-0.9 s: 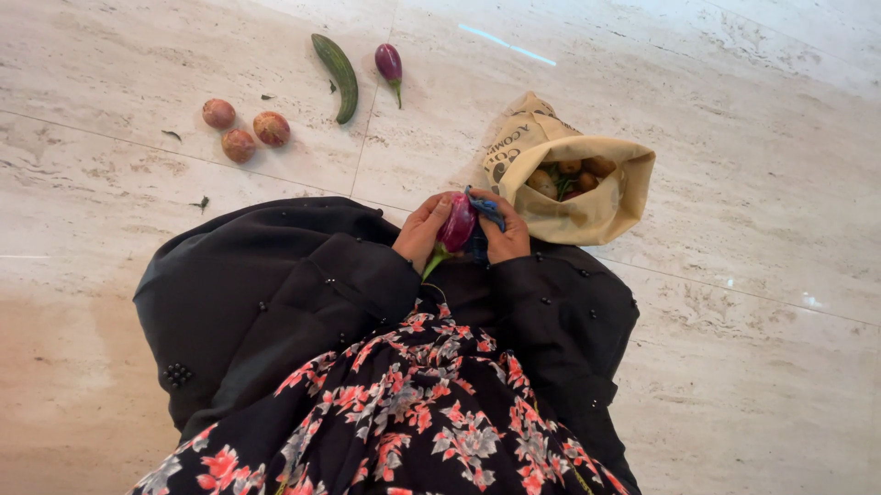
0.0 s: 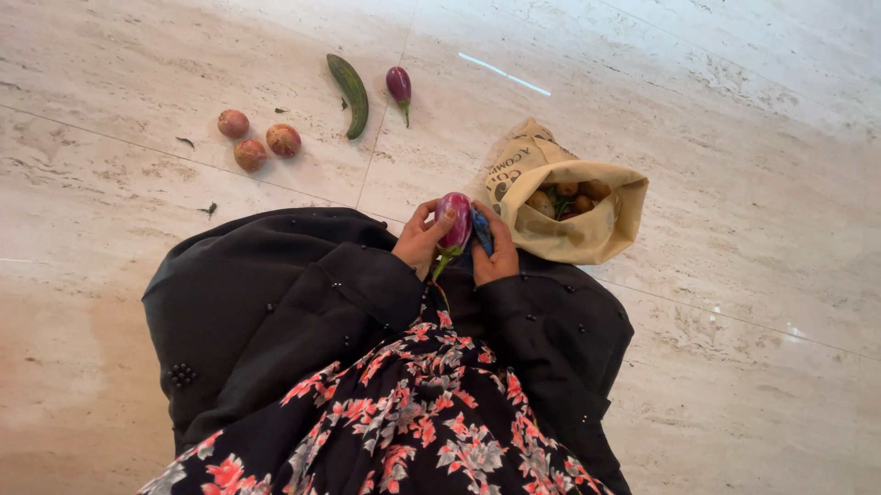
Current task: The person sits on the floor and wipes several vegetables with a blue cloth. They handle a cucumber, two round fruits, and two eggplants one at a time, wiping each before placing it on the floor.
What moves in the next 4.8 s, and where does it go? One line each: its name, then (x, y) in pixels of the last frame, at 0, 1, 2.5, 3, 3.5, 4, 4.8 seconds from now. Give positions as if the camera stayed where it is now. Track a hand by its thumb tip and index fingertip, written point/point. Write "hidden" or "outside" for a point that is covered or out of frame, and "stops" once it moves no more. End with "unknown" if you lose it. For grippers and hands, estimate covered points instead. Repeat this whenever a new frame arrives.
purple eggplant: (453, 224) (438, 217) (435, 212) (437, 211) (441, 211) (438, 207) (429, 182)
blue cloth: (482, 230) (465, 236) (478, 218) (470, 220) (470, 224) (469, 222) (450, 185)
left hand: (450, 212)/(450, 202) (427, 198)/(433, 187) (446, 203)/(437, 200) (445, 201)/(442, 201) (444, 197)/(444, 197) (444, 197)/(435, 191) (434, 192)/(409, 176)
right hand: (475, 242)/(477, 206) (462, 246)/(464, 208) (477, 231)/(481, 197) (474, 238)/(468, 199) (468, 238)/(465, 202) (466, 232)/(469, 200) (421, 200)/(443, 161)

